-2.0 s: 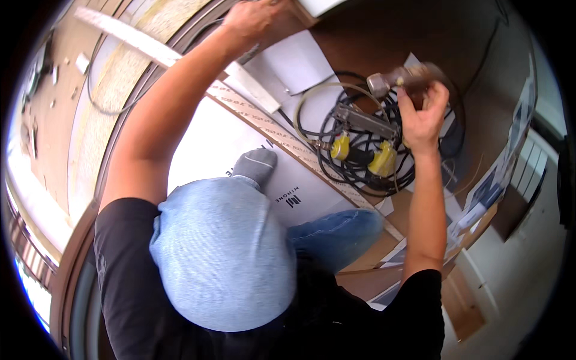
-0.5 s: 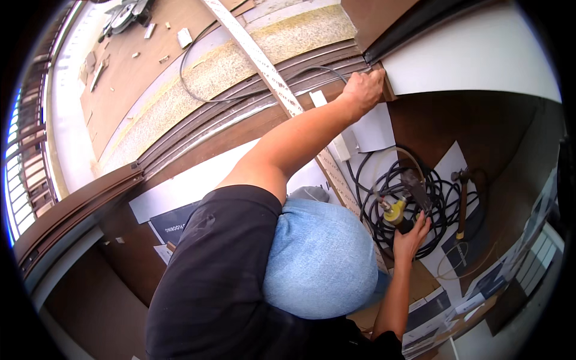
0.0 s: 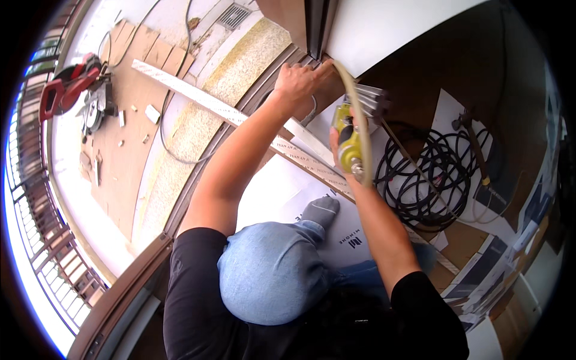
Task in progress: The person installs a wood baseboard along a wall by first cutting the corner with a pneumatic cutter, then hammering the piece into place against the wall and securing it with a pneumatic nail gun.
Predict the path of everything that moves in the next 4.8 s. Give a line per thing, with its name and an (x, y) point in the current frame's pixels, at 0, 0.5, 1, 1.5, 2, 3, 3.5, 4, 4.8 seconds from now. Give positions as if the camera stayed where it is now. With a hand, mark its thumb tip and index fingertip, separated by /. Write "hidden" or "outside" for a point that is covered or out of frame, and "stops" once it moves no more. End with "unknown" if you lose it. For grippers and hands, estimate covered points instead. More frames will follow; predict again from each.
yellow pneumatic nail gun: (355, 130) (301, 102) (296, 90) (291, 88) (294, 87) (302, 89) (443, 251) (440, 203) (427, 195)
left hand: (315, 81)/(330, 60) (308, 84)/(327, 72) (298, 76)/(316, 62) (299, 78)/(316, 67) (300, 79)/(315, 70) (299, 81)/(311, 74) (349, 91)/(350, 71) (294, 172)/(299, 156) (332, 113)/(313, 99)
right hand: (331, 131)/(350, 110) (292, 116)/(315, 94) (286, 103)/(313, 88) (286, 102)/(307, 90) (287, 100)/(313, 86) (293, 107)/(321, 91) (421, 250)/(440, 245) (442, 220)/(454, 205) (434, 235)/(452, 227)

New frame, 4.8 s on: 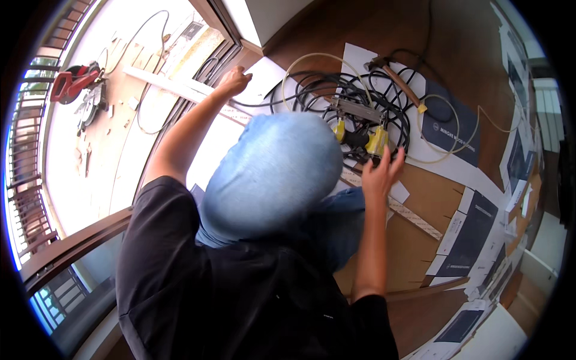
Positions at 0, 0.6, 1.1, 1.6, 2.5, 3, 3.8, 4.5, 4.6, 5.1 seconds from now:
claw hammer with wooden handle: (396, 79) (396, 79) (396, 79) (396, 79) (396, 79) (397, 79) (463, 43) (540, 89) (547, 94) (526, 64)
yellow pneumatic nail gun: (357, 132) (357, 132) (357, 132) (357, 132) (357, 132) (357, 132) (376, 134) hidden hidden (520, 56)
left hand: (252, 74)/(241, 70) (256, 58)/(249, 60) (270, 57)/(258, 62) (269, 59)/(257, 62) (260, 63)/(250, 62) (326, 106)/(340, 92) (364, 117)/(365, 113) unknown
right hand: (373, 162)/(388, 145) (381, 221)/(390, 217) (381, 223)/(387, 219) (444, 168)/(449, 159) (444, 135)/(446, 125) (404, 93)/(405, 86) (466, 51)/(461, 46) (540, 82)/(531, 57) unknown

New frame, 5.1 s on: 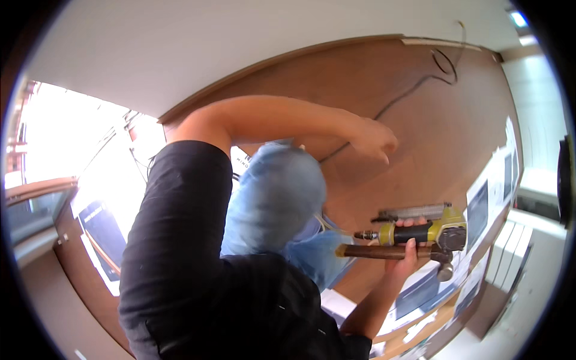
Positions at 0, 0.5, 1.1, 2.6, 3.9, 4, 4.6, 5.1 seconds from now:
claw hammer with wooden handle: (400, 253) (369, 129) (350, 106) (351, 89) (353, 87) (349, 87) (344, 105) hidden
yellow pneumatic nail gun: (421, 229) (365, 123) (342, 99) (344, 86) (346, 83) (342, 84) (330, 94) hidden
left hand: (386, 166)/(390, 151) (250, 88)/(254, 93) (237, 78)/(241, 85) (271, 64)/(276, 70) (270, 63)/(275, 72) (273, 64)/(277, 72) outside unknown
right hand: (411, 241)/(421, 219) (367, 144)/(370, 134) (355, 120)/(352, 112) (347, 111)/(344, 105) (343, 111)/(341, 106) (343, 113)/(340, 107) (329, 117)/(327, 109) (331, 81)/(331, 73)

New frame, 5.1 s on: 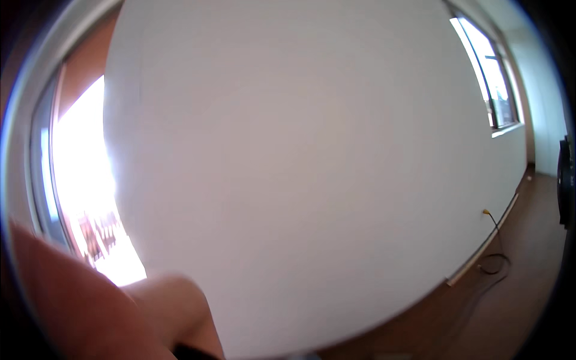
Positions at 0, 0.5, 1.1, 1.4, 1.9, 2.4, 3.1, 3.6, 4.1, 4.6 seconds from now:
left hand: (168, 232)/(158, 201) (137, 243)/(130, 224) (235, 298)/(236, 292) (307, 353)/(309, 354) outside (312, 359)/outside outside outside outside outside
right hand: outside/(374, 358) (367, 345)/(371, 336) outside outside outside outside outside (347, 350)/(348, 352) stops

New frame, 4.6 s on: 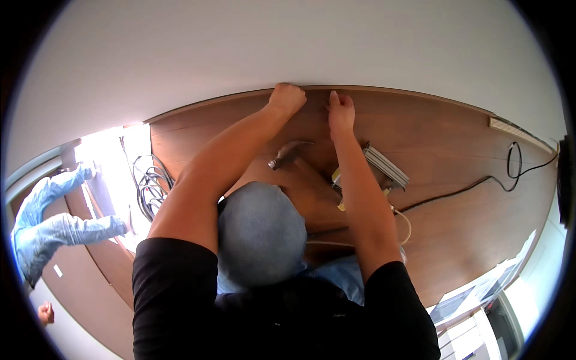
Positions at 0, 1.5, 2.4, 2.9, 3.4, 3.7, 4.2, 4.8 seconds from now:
claw hammer with wooden handle: (306, 166) (311, 96) (297, 184) (304, 192) stops
yellow pneumatic nail gun: (371, 176) (371, 176) (371, 176) (371, 176) (369, 168) (335, 144) (317, 141) (291, 129)
left hand: (291, 101)/(290, 102) (308, 97)/(308, 95) (286, 100)/(288, 100) (287, 102)/(289, 103) (283, 102)/(285, 103) (286, 103)/(287, 102) (283, 101)/(282, 97) (284, 107)/(280, 98)
right hand: (331, 92)/(334, 95) (318, 81)/(327, 90) (292, 184)/(303, 173) (324, 197)/(331, 194) (373, 170)/(368, 166) (325, 148)/(333, 142) (312, 143)/(318, 126) (296, 134)/(300, 121)

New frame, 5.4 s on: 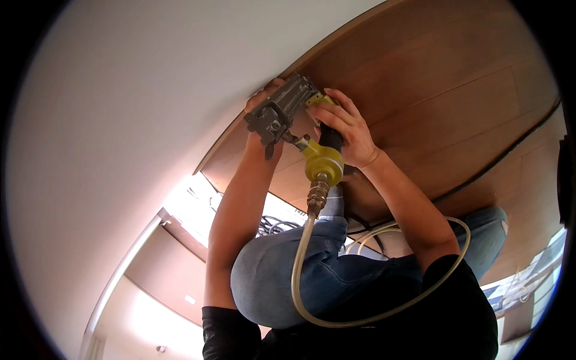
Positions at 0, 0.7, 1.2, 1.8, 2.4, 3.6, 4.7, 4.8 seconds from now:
yellow pneumatic nail gun: (304, 128) (307, 128) (322, 128) (345, 128) (437, 139) (448, 151) (361, 185) (361, 185)
left hand: (295, 92)/(292, 90) (289, 94)/(280, 87) (290, 94)/(282, 84) (287, 86)/(283, 81) (292, 92)/(291, 86) (240, 151)/(241, 149) (211, 169)/(212, 166) (206, 171)/(208, 167)

